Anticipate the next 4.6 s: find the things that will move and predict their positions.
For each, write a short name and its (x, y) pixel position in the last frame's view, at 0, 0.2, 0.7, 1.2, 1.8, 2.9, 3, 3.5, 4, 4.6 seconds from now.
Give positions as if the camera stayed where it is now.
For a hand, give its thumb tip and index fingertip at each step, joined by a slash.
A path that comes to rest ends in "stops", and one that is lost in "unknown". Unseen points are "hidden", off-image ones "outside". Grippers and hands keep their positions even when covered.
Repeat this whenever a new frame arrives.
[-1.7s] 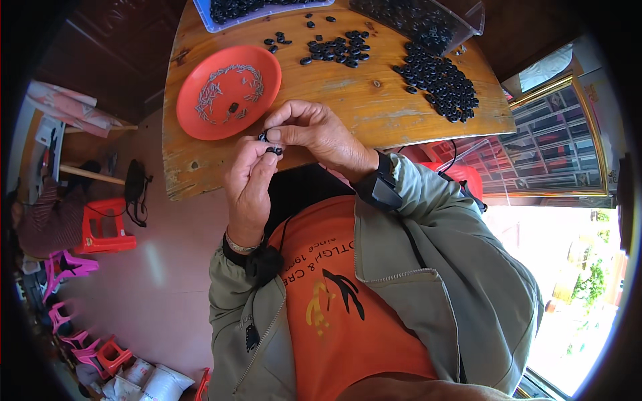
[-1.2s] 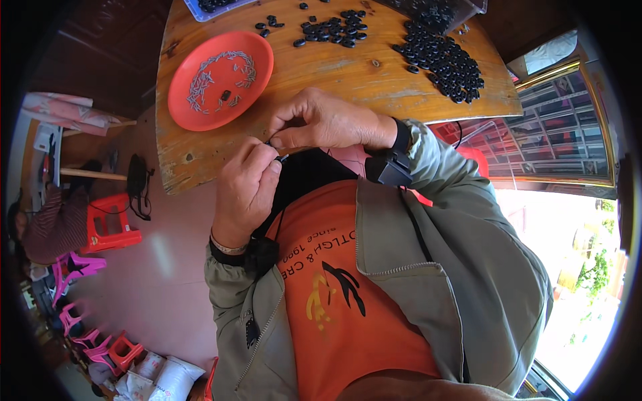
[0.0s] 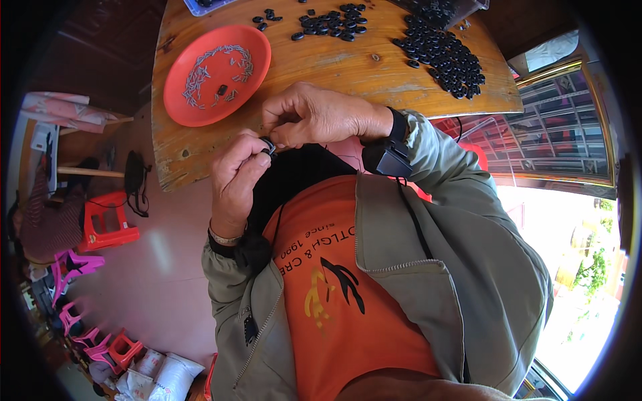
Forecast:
small black plastic clip piece: (267, 151) (265, 148) (234, 139) (242, 136) (250, 137) (254, 136) (254, 135) (248, 130) (251, 162) (256, 196)
black oval plastic ring: (268, 143) (267, 139) (241, 129) (253, 130) (257, 126) (256, 130) (256, 130) (250, 127) hidden hidden
left hand: (265, 157)/(263, 158) (262, 153)/(262, 155) (226, 143)/(242, 139) (230, 140)/(243, 138) (243, 139)/(256, 138) (252, 139)/(251, 152) (253, 138)/(251, 151) (245, 133)/(254, 142) (234, 156)/(243, 164) (249, 189)/(253, 203)
right hand: (275, 144)/(280, 142) (277, 137)/(282, 137) (299, 68)/(294, 56) (263, 143)/(249, 126) (268, 130)/(264, 120) (264, 131)/(264, 129) (263, 131)/(260, 127) (261, 132)/(253, 129) (295, 169)/(284, 164) (333, 164)/(327, 147)

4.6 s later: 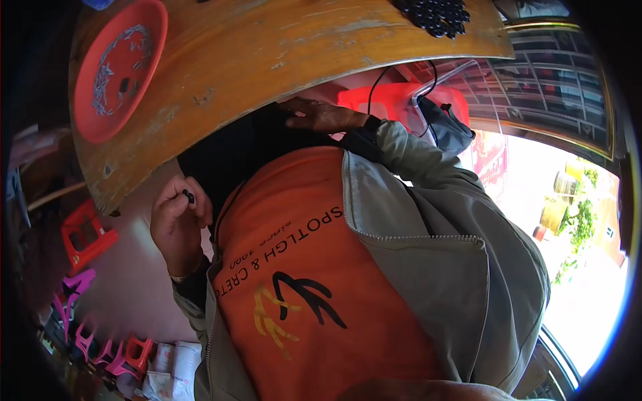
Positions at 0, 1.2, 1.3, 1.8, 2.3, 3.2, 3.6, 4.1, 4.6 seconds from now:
small black plastic clip piece: (189, 196) hidden hidden (156, 190) (152, 157) (170, 58) (134, 58) (128, 63) (134, 60)
black oval plastic ring: hidden hidden hidden hidden hidden (147, 1) (122, 40) (131, 43) (132, 49)
left hand: (178, 192)/(188, 203) (154, 203)/(167, 208) (155, 202)/(168, 207) (146, 195)/(159, 197) (141, 161)/(155, 167) (160, 64)/(176, 66) (121, 68)/(143, 65) (113, 76)/(134, 71) (124, 69)/(143, 63)
right hand: (287, 124)/(279, 105) (322, 125)/(318, 112) (327, 123)/(322, 110) (327, 156)/(312, 137) outside outside/(136, 0) (135, 33)/(114, 41) (136, 50)/(126, 50) (143, 45)/(144, 42)

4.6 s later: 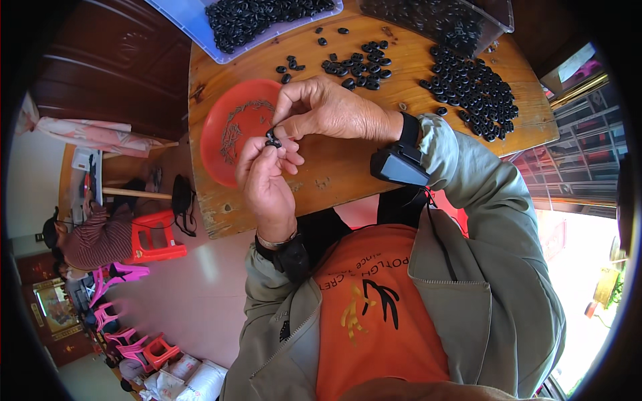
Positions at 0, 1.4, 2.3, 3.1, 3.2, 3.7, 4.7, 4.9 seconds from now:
black oval plastic ring: (271, 133) (269, 139) (271, 143) (269, 140) (268, 141) (272, 151) hidden hidden
left hand: (265, 148)/(280, 148) (268, 148)/(275, 157) (260, 146)/(272, 152) (257, 149)/(269, 148) (256, 149)/(268, 149) (259, 155)/(272, 161) (273, 164)/(288, 170) (271, 177)/(284, 183)
right hand: (280, 133)/(280, 131) (278, 139)/(275, 135) (283, 153)/(267, 143) (282, 153)/(264, 143) (279, 153)/(260, 140) (277, 166)/(265, 151) (323, 6)/(318, 1) (326, 23)/(319, 22)

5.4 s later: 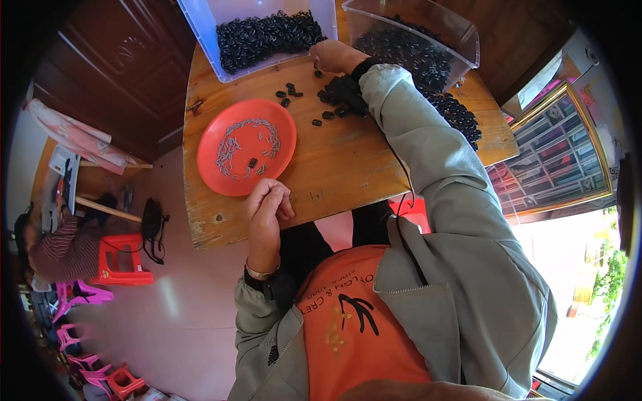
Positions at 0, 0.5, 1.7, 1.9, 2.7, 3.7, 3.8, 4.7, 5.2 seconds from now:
small black plastic clip piece: (299, 109) (277, 174) (269, 190) (269, 190) (268, 191) (271, 191) (270, 191) (267, 190) (273, 191)
right hand: (317, 63)/(316, 61) (283, 172)/(279, 168) (268, 145)/(270, 143) (263, 139)/(259, 137) (258, 136)/(255, 138) (261, 138)/(256, 134) (258, 134)/(257, 129) (257, 147)/(259, 146) (267, 165)/(266, 160)

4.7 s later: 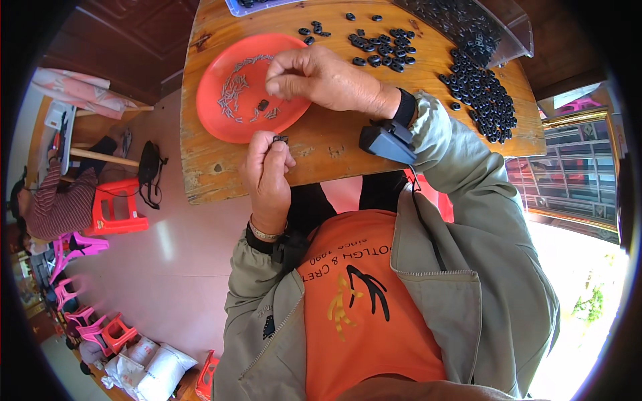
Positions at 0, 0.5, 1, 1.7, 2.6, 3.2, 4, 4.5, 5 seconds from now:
small metal pin: hidden hidden hidden hidden hidden (267, 70) (273, 131) (271, 133) (269, 135)
right hand: (272, 86)/(275, 85) (282, 109)/(280, 103) (273, 101)/(272, 96) (288, 82)/(287, 79) (287, 93)/(284, 91) (273, 68)/(269, 73) (271, 129)/(273, 125) (274, 132)/(280, 127) (282, 108)/(285, 101)

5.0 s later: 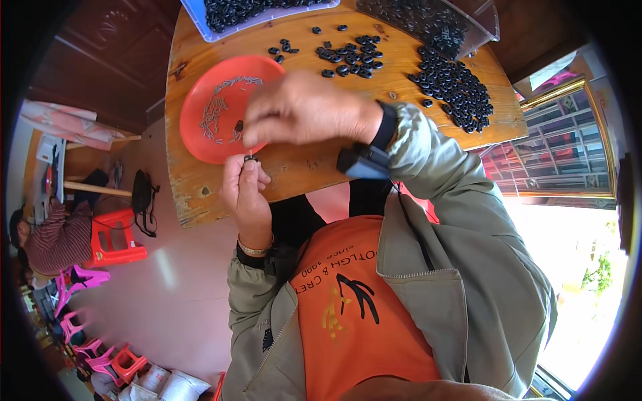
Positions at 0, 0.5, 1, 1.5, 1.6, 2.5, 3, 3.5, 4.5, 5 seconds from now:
small black plastic clip piece: (250, 158) (197, 36) (268, 52) (265, 51) (272, 57) (287, 71) (284, 81) (281, 88) (268, 80) (264, 75)
small metal pin: (251, 153) (199, 26) (273, 47) (270, 46) (276, 52) hidden hidden hidden hidden hidden
black oval plastic ring: hidden hidden hidden (288, 53) (288, 48) (281, 56) (277, 70) (278, 76) (267, 71) (267, 68)
left hand: (249, 162)/(257, 165) (197, 39)/(211, 45) (266, 55)/(269, 65) (264, 53)/(269, 64) (269, 56)/(274, 65) (283, 73)/(282, 71) (278, 84)/(279, 80) (278, 91)/(274, 89) (266, 83)/(263, 87) (260, 73)/(266, 81)
right hand: (259, 127)/(262, 119) (329, 72)/(330, 66) (327, 69)/(326, 67) (296, 54)/(283, 48) (298, 49)/(286, 42) (290, 58)/(283, 58) (286, 71)/(283, 77) (286, 76)/(286, 80) (313, 38)/(316, 37) (277, 84)/(268, 67)

